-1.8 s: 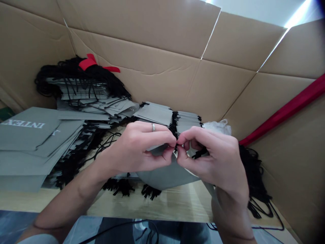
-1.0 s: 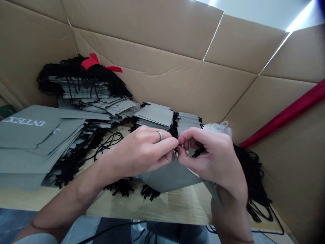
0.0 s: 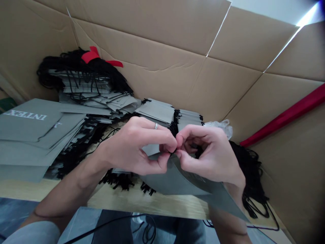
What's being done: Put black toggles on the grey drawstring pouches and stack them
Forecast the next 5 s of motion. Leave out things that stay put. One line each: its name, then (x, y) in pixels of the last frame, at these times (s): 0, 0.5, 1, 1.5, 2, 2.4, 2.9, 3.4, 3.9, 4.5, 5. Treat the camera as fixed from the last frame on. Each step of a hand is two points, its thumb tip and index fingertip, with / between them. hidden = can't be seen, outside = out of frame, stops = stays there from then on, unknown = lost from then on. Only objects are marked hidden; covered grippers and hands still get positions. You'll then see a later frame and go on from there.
grey INTEX drawstring pouch: (170, 180) (166, 174) (165, 171) (175, 159) (172, 170) (174, 174) (174, 166) (172, 166) (166, 164) (161, 162) (162, 162)
grey INTEX drawstring pouch: (213, 191) (206, 186) (205, 185) (207, 173) (203, 171) (212, 178) (209, 176) (208, 176) (203, 180) (201, 173) (205, 180)
left hand: (165, 150)/(170, 156) (168, 142)/(170, 152) (167, 142)/(172, 144) (183, 136)/(188, 127) (181, 135)/(187, 131) (180, 137)/(185, 134) (179, 134)/(185, 133) (179, 136)/(179, 140) (178, 136)/(179, 145) (176, 140)/(177, 143) (176, 138)/(180, 141)
right hand: (179, 155)/(176, 152) (181, 143)/(177, 148) (182, 145)/(182, 142) (189, 135)/(192, 134) (188, 130)/(189, 132) (185, 133)/(189, 130) (188, 133)/(191, 130) (190, 132)/(193, 133) (178, 146)/(186, 141) (183, 143)/(192, 134) (183, 143)/(186, 131)

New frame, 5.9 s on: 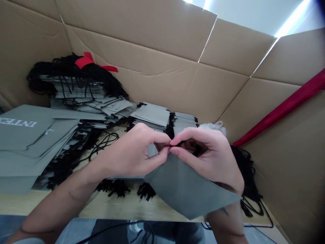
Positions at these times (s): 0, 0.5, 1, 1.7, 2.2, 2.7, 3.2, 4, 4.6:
grey INTEX drawstring pouch: (183, 186) (181, 183) (169, 172) (141, 194) (145, 180) (143, 183) (140, 180) (132, 199) (134, 194)
grey INTEX drawstring pouch: (219, 207) (210, 187) (209, 184) (183, 186) (181, 177) (183, 173) (182, 178) (176, 177) (165, 172)
left hand: (166, 149)/(166, 159) (179, 150)/(179, 152) (171, 141)/(171, 145) (173, 143)/(176, 157) (165, 142)/(171, 150) (167, 136)/(170, 146) (172, 133)/(174, 134) (177, 139)/(178, 135) (171, 134)/(172, 135)
right hand: (169, 149)/(171, 148) (172, 156)/(182, 150) (175, 139)/(176, 143) (183, 144)/(183, 146) (172, 146)/(180, 146) (174, 138)/(178, 133) (193, 141)/(208, 135) (179, 136)/(186, 141) (175, 141)/(180, 134)

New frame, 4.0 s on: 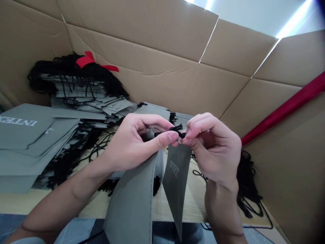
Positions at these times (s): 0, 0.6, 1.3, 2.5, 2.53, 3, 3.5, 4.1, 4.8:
grey INTEX drawstring pouch: (132, 200) (134, 194) (138, 192) (136, 195) (136, 195) (147, 178) (134, 178) (158, 154) (160, 160)
grey INTEX drawstring pouch: (177, 178) (166, 173) (174, 166) (173, 164) (173, 164) (177, 163) (183, 177) (188, 170) (183, 174)
left hand: (177, 140)/(178, 136) (172, 134)/(173, 135) (175, 141)/(178, 138) (175, 139)/(174, 133) (175, 140)/(174, 133) (166, 120)/(167, 119) (118, 147)/(134, 154) (160, 141)/(161, 144) (176, 138)/(179, 133)
right hand: (180, 137)/(187, 142) (175, 141)/(181, 134) (177, 135)/(176, 134) (177, 140)/(188, 131) (178, 139)/(188, 131) (191, 127)/(184, 127) (171, 140)/(171, 141) (175, 140)/(183, 137) (180, 132)/(188, 127)

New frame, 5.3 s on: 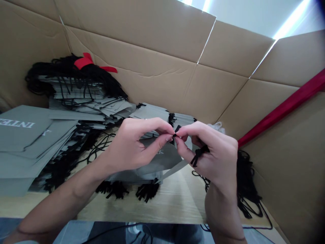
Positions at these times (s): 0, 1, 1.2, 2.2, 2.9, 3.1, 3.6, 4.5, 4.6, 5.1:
grey INTEX drawstring pouch: (158, 160) (164, 171) (163, 175) (147, 183) (146, 174) (151, 167) (161, 158) (158, 159) (157, 161) (155, 162)
grey INTEX drawstring pouch: (178, 167) (183, 190) (185, 197) (186, 197) (176, 180) (172, 169) (188, 182) (183, 174) (184, 173) (179, 169)
left hand: (170, 136)/(174, 139) (162, 149)/(166, 153) (159, 150)/(164, 153) (161, 150)/(162, 151) (163, 143)/(166, 145) (171, 141)/(174, 132) (175, 141)/(177, 135) (171, 143)/(173, 141) (172, 146)/(173, 143) (166, 142)/(169, 144)
right hand: (180, 137)/(177, 139) (176, 151)/(173, 152) (171, 152)/(171, 149) (170, 150)/(172, 148) (173, 141)/(173, 141) (177, 134)/(178, 132) (176, 137)/(184, 129) (177, 135)/(179, 135) (178, 135)/(179, 135) (178, 134)/(174, 135)

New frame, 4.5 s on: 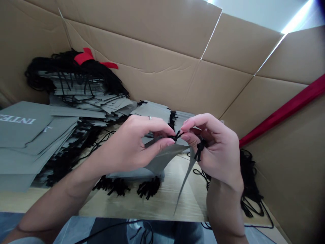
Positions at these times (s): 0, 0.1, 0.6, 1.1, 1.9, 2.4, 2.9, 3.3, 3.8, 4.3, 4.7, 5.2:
grey INTEX drawstring pouch: (160, 157) (160, 159) (158, 160) (157, 166) (158, 172) (162, 176) (165, 176) (168, 172) (168, 173) (162, 171) (165, 181) (147, 200)
grey INTEX drawstring pouch: (187, 173) (187, 172) (182, 168) (184, 181) (192, 190) (197, 193) (200, 198) (202, 198) (198, 201) (188, 191) (204, 195) (189, 184)
left hand: (174, 141)/(176, 139) (175, 144)/(176, 141) (169, 140)/(171, 142) (169, 137)/(172, 146) (168, 141)/(171, 142) (169, 145)/(172, 148) (166, 147)/(172, 150) (171, 148)/(177, 148) (170, 147)/(173, 152) (174, 139)/(177, 146) (174, 147)/(169, 165) (176, 146)/(166, 159)
right hand: (180, 133)/(182, 133) (182, 133)/(183, 133) (182, 132)/(177, 133) (168, 147)/(171, 137) (169, 150)/(176, 144) (171, 152)/(181, 143) (170, 154)/(177, 147) (169, 164)/(181, 151) (171, 157)/(177, 152) (172, 152)/(180, 146) (178, 162)/(189, 151) (170, 158)/(181, 144)

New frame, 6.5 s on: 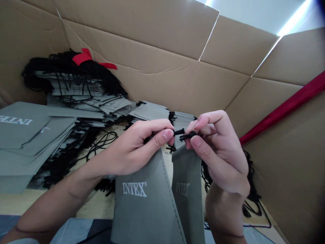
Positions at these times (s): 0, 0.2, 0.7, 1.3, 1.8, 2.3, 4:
grey INTEX drawstring pouch: (143, 199) (141, 200) (142, 200) (158, 197) (155, 186) (164, 191) (156, 196)
grey INTEX drawstring pouch: (187, 190) (181, 175) (181, 171) (186, 182) (179, 178) (183, 181) (175, 184)
left hand: (175, 132)/(172, 148) (175, 133)/(173, 151) (175, 134)/(173, 151) (178, 135)/(172, 150) (172, 134)/(172, 146) (171, 138)/(178, 137) (165, 147)/(164, 156)
right hand: (192, 138)/(195, 133) (185, 143)/(190, 135) (185, 142)/(190, 135) (175, 141)/(183, 138) (181, 137)/(180, 136) (181, 139)/(180, 137) (179, 144)/(175, 149)

